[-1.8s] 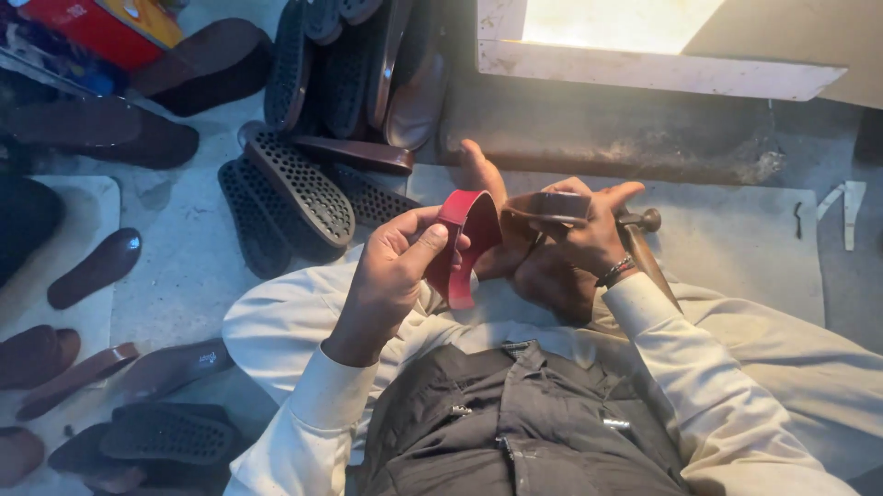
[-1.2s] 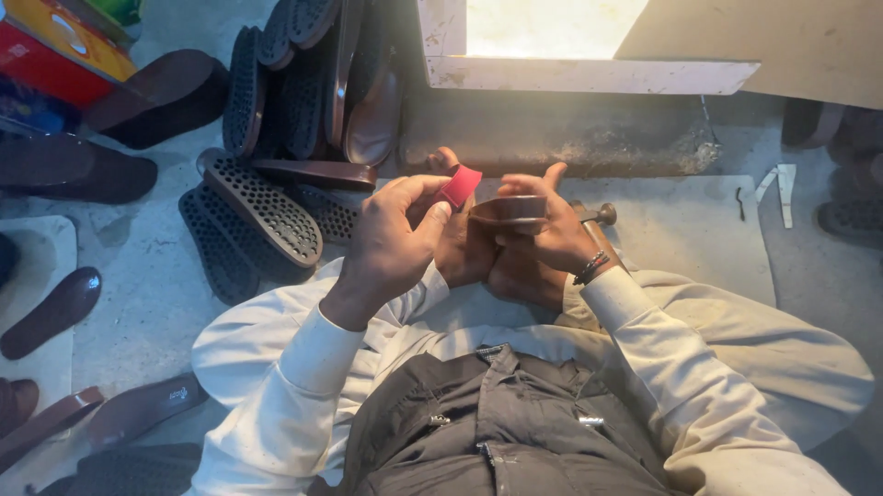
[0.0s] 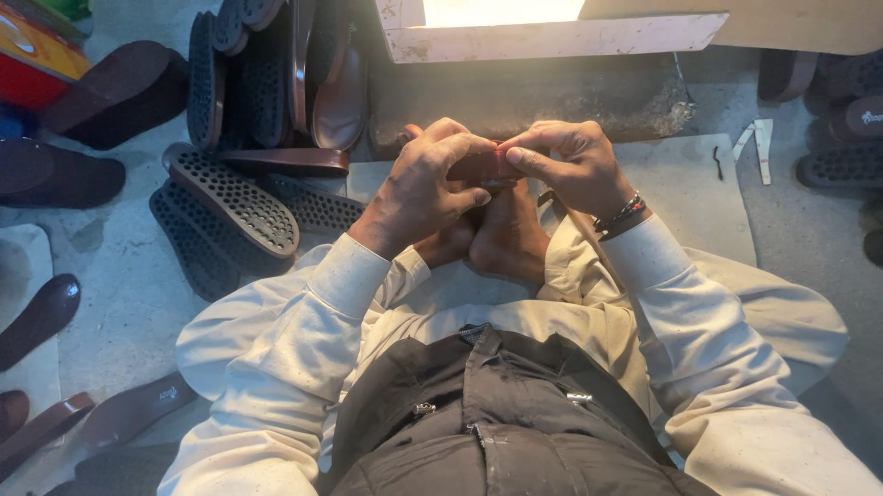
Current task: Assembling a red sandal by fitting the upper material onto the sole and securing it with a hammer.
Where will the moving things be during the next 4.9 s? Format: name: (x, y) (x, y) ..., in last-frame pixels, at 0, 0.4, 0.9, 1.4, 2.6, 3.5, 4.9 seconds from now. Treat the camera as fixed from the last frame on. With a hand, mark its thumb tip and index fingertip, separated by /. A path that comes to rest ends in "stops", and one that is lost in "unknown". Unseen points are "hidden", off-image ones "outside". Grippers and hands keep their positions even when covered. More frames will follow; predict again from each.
red sandal upper: (497, 154) (489, 158) (490, 161) (491, 160) (500, 199) (482, 244) (453, 251)
dark brown sandal sole: (490, 176) (486, 174) (486, 175) (485, 176) (502, 222) (463, 265) (468, 263)
left hand: (485, 195)/(496, 147) (486, 195)/(496, 151) (484, 188)/(495, 155) (485, 187)/(496, 152) (491, 230)/(494, 199) (476, 316)/(458, 268) (460, 297)/(454, 287)
right hand: (505, 156)/(495, 151) (505, 158)/(495, 152) (498, 168)/(493, 154) (496, 174)/(500, 160) (536, 194)/(523, 207) (472, 262)/(467, 260) (455, 245)/(462, 238)

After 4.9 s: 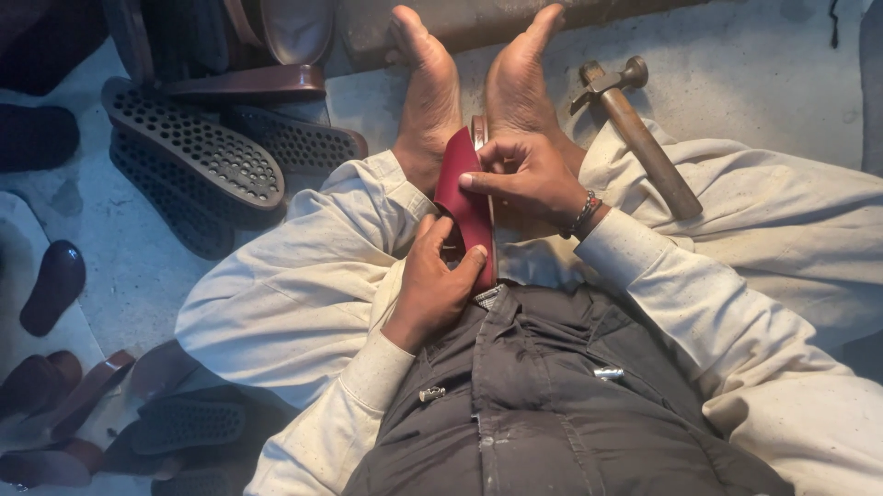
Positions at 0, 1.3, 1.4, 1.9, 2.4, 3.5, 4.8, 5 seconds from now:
red sandal upper: (464, 193) (452, 175) (452, 177) (463, 191) (472, 188) (473, 187) (471, 196) (477, 196)
dark brown sandal sole: (483, 207) (477, 191) (478, 193) (482, 173) (488, 168) (479, 156) (480, 168) (487, 163)
left hand: (475, 250)/(467, 238) (475, 218)/(472, 218) (476, 222)/(471, 224) (448, 168)/(423, 139) (467, 145)/(457, 166) (465, 133)/(454, 160) (468, 137)/(446, 164) (476, 137)/(457, 167)
right hand: (465, 184)/(474, 174) (464, 203)/(477, 114) (467, 195)/(477, 123) (474, 197)/(481, 126) (480, 188)/(482, 125) (474, 155)/(479, 122) (471, 143)/(472, 133) (493, 182)/(493, 150)

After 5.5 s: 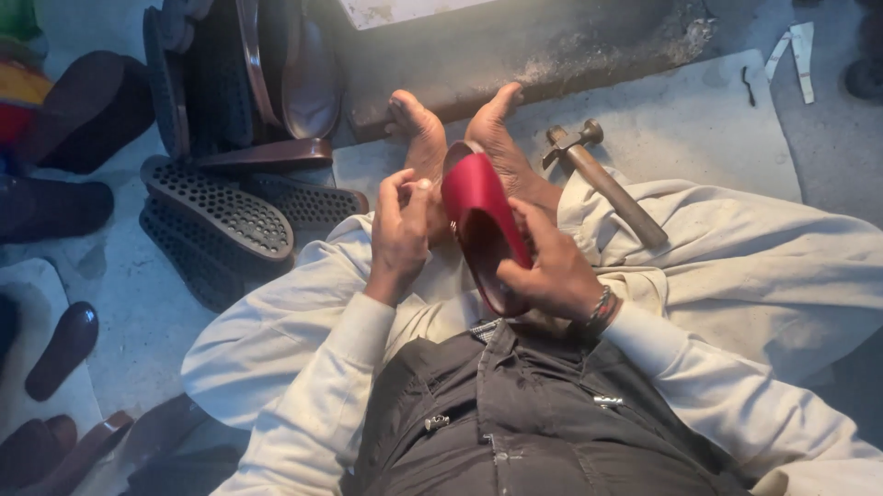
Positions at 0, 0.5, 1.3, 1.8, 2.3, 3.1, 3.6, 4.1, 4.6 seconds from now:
red sandal upper: (476, 196) (466, 229) (460, 213) (466, 200) (467, 194) (470, 186) (472, 178) (455, 242) (468, 247)
dark brown sandal sole: (486, 241) (451, 232) (444, 208) (446, 198) (445, 195) (447, 184) (451, 178) (442, 229) (453, 229)
left hand: (425, 183)/(413, 172) (484, 302)/(438, 240) (473, 278)/(440, 228) (476, 272)/(445, 222) (464, 253)/(446, 221) (458, 224)/(446, 189) (460, 202)/(447, 172) (443, 262)/(435, 226) (449, 253)/(445, 210)
right hand: (494, 266)/(503, 194) (488, 279)/(478, 255) (479, 252)/(474, 250) (474, 216)/(481, 220) (473, 218)/(484, 221) (476, 204)/(487, 209) (475, 200)/(485, 211) (468, 197)/(464, 172) (488, 192)/(483, 189)

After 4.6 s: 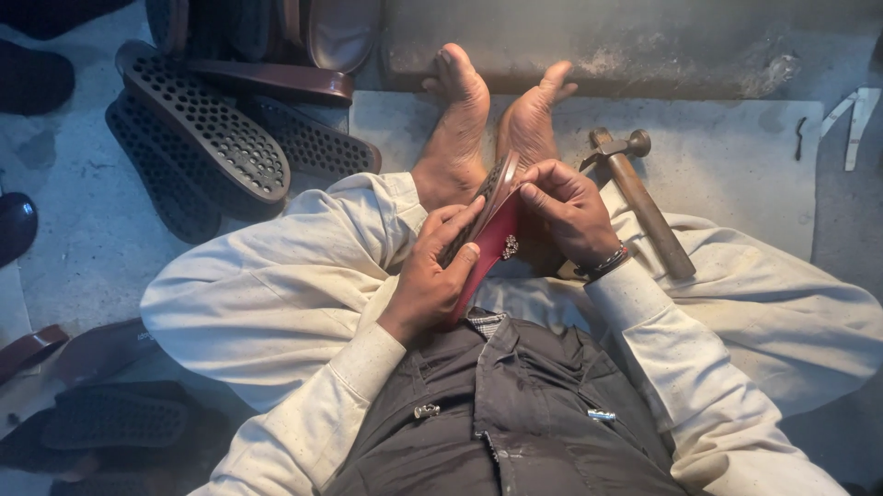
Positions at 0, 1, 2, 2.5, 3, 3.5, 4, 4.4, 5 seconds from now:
red sandal upper: (494, 241) (500, 242) (498, 242) (499, 244) (498, 248) (511, 259) (507, 290) (433, 192) (466, 200)
dark brown sandal sole: (483, 218) (488, 210) (491, 208) (494, 209) (495, 208) (514, 208) (503, 233) (434, 241) (446, 246)
wooden-handled cobbler's hammer: (637, 198) (637, 198) (637, 198) (637, 198) (637, 198) (637, 198) (637, 198) (617, 165) (543, 97)
left hand: (476, 244)/(483, 197) (503, 214)/(503, 178) (507, 209)/(500, 187) (511, 203)/(502, 187) (514, 196)/(503, 189) (521, 214)/(511, 205) (514, 254)/(505, 241) (429, 233)/(403, 193) (439, 262)/(450, 224)
right hand: (527, 186)/(522, 180) (520, 185)/(520, 177) (521, 188)/(519, 178) (521, 188)/(519, 177) (515, 192)/(526, 172) (529, 208)/(573, 187) (510, 242)/(551, 212) (608, 153)/(618, 152) (514, 223)/(565, 81)

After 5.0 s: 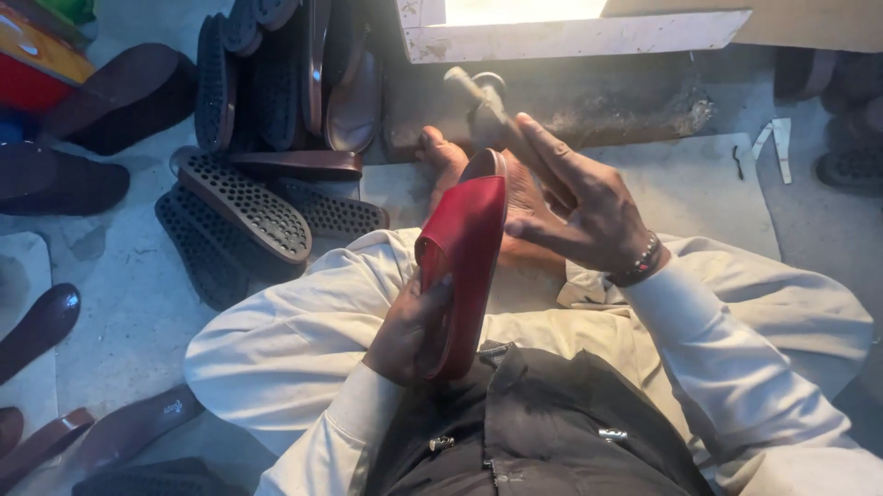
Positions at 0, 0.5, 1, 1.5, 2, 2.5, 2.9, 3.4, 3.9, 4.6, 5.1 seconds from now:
red sandal upper: (465, 227) (460, 253) (456, 249) (412, 229) (473, 309) (512, 418) (488, 387) (470, 371) (430, 321) (429, 340) (427, 341)
dark brown sandal sole: (453, 269) (442, 297) (441, 296) (406, 260) (405, 254) (523, 335) (457, 310) (434, 308) (401, 320) stops
wooden-handled cobbler's hammer: (513, 138) (461, 173) (437, 220) (406, 324) (574, 168) (494, 219) (460, 328) (423, 320) (423, 359) (607, 209) (513, 350)
left hand: (448, 281)/(454, 251) (454, 296)/(462, 259) (457, 265)/(460, 221) (479, 279)/(452, 223) (373, 198)/(337, 164) (506, 210)/(518, 143) (438, 176)/(451, 226) (399, 236)/(413, 218) (372, 267)/(399, 257) (361, 255)/(371, 245) (371, 257)/(382, 244)
right hand: (505, 226)/(525, 116) (499, 211)/(488, 170) (464, 273)/(444, 209) (445, 330)/(417, 297) (600, 211)/(563, 152) (559, 315)/(484, 206) (493, 331)/(462, 271) (467, 327)/(426, 267) (455, 407)/(415, 325) (585, 240)/(581, 248) (514, 366)/(473, 347)

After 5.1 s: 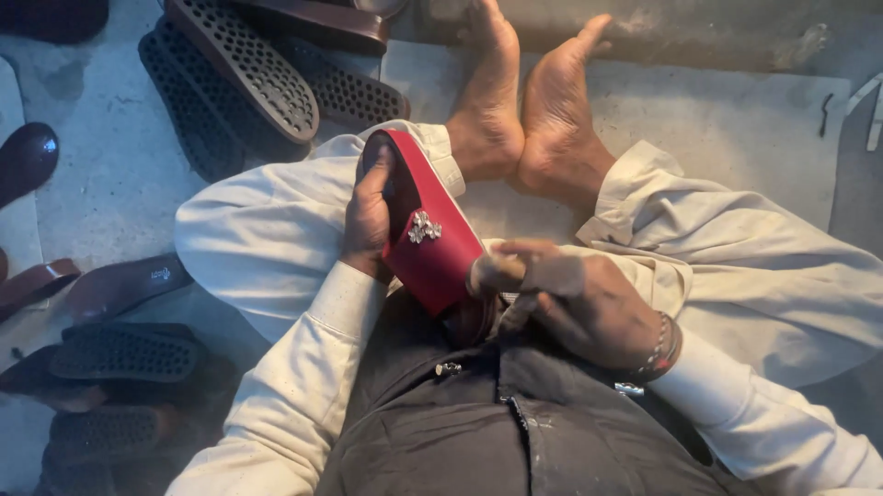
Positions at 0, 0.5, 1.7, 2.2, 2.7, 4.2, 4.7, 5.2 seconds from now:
red sandal upper: (436, 255) (464, 264) (483, 307) (490, 329) (472, 272) outside (501, 26) (506, 61)
dark brown sandal sole: (411, 227) (444, 208) (498, 234) (541, 250) (474, 198) (439, 49) (504, 124) (488, 134)
wooden-handled cobbler's hammer: (531, 280) (577, 279) (620, 180) (644, 52) (627, 158) (599, 196) (628, 147) (608, 158)
left hand: (388, 149)/(402, 136) (447, 132)/(430, 104) (535, 139)/(521, 99) (596, 162)/(600, 132) (482, 85)/(489, 78) (473, 81)/(431, 103) (537, 150)/(485, 146) (519, 158)/(510, 168)
right hand: (543, 296)/(493, 268) (544, 289)/(556, 251) (569, 167)/(579, 147) (578, 118)/(567, 133) (559, 145)/(563, 132) (534, 175)/(568, 166) (570, 156)/(574, 134) (596, 150)/(608, 127)

